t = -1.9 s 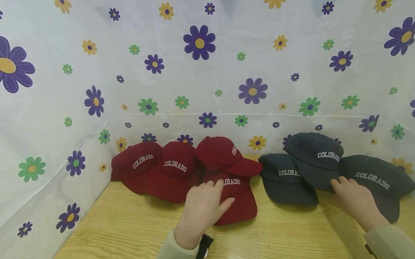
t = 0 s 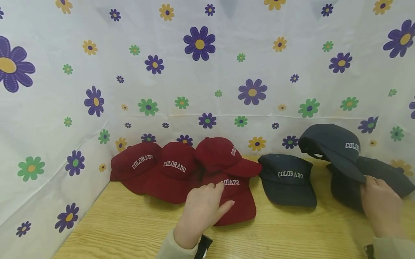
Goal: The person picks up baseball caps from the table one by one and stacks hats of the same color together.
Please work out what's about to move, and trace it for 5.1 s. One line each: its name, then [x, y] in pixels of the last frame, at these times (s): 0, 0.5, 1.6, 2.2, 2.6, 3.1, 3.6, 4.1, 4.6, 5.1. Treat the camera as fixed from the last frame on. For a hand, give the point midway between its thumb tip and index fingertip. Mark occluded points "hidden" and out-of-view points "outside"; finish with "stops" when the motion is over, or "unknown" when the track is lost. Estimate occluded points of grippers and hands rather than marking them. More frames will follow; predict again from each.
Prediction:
navy Colorado baseball cap: [333, 148] [333, 145] [281, 148] [260, 160] [252, 166] [245, 171] [243, 167] [247, 177] [269, 196] [281, 209]
left hand: [219, 192] [222, 186] [218, 166] [225, 167] [234, 170] [236, 174] [219, 164] [212, 162] [231, 177] [239, 184]
right hand: [350, 178] [351, 177] [312, 177] [298, 186] [285, 188] [276, 193] [268, 197] [284, 183] [309, 169] [313, 180]

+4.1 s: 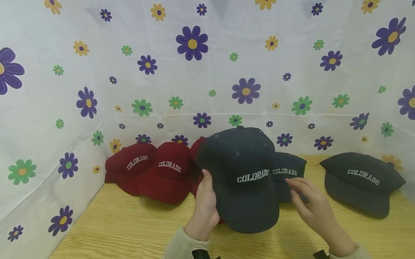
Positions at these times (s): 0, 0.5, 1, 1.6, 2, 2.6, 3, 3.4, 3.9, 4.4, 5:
navy Colorado baseball cap: [241, 176] [262, 193] [272, 206] [276, 203] [285, 211] [298, 221] [296, 221] [295, 220] [294, 219] [295, 220] [297, 221]
left hand: [206, 162] [225, 175] [232, 183] [233, 179] [240, 187] [255, 203] [257, 209] [257, 209] [256, 212] [258, 214] [256, 203]
right hand: [277, 181] [301, 166] [305, 177] [310, 173] [310, 174] [311, 180] [306, 183] [303, 184] [304, 182] [303, 181] [307, 174]

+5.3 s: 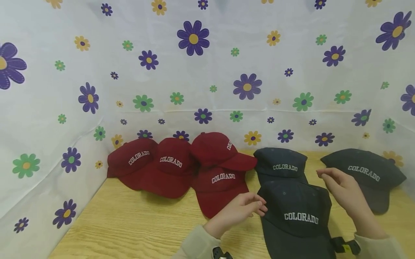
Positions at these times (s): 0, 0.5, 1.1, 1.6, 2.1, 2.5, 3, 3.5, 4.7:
navy Colorado baseball cap: [281, 165] [281, 165] [281, 165] [281, 165] [281, 165] [281, 166] [281, 166] [283, 161] [297, 145]
left hand: [254, 199] [255, 201] [257, 204] [262, 214] [264, 220] [265, 222] [266, 223] [274, 240] [294, 245]
right hand: [306, 169] [306, 166] [298, 181] [292, 190] [287, 189] [283, 186] [289, 177] [293, 169] [312, 160]

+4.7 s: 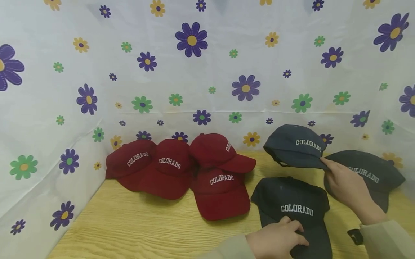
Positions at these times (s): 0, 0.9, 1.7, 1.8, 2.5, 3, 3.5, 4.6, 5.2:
navy Colorado baseball cap: [292, 211] [293, 196] [309, 228] stops
navy Colorado baseball cap: [295, 147] [294, 139] [287, 135] [285, 135] [268, 152] [256, 153] [266, 172] [274, 185] [275, 189]
left hand: [292, 247] [287, 221] [237, 157] [230, 153] [230, 149] [225, 150] [223, 152] [231, 164] [234, 166]
right hand: [310, 162] [309, 158] [308, 157] [309, 159] [294, 173] [277, 178] [306, 165] [309, 185] [302, 192]

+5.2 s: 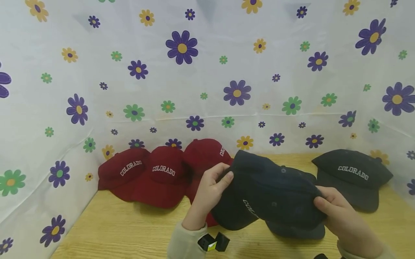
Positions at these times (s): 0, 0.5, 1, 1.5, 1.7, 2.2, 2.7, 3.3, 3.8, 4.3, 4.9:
navy Colorado baseball cap: [268, 191] [272, 195] [271, 187] [277, 189] [268, 176] [248, 159] [267, 169] [285, 179] [289, 180] [288, 179] [286, 189]
left hand: [227, 170] [228, 176] [223, 168] [226, 168] [220, 164] [211, 159] [228, 166] [249, 180] [258, 182] [255, 185] [246, 186]
right hand: [294, 193] [302, 194] [319, 182] [307, 175] [305, 165] [264, 202] [261, 205] [274, 201] [278, 194] [283, 191] [286, 207]

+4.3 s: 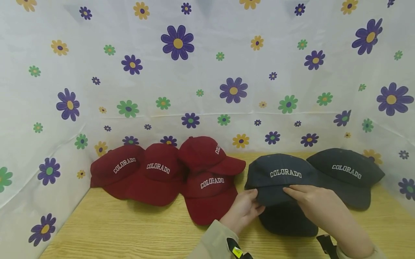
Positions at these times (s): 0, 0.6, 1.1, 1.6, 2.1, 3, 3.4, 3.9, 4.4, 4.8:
navy Colorado baseball cap: [283, 178] [281, 188] [278, 192] [278, 195] [281, 196] [279, 198] stops
left hand: [250, 184] [242, 185] [242, 188] [242, 187] [243, 187] [246, 188] [237, 182] [242, 181] [242, 188] [244, 188]
right hand: [278, 190] [281, 206] [284, 209] [284, 213] [291, 193] [291, 190] [293, 181] [288, 182] [292, 193] [290, 193]

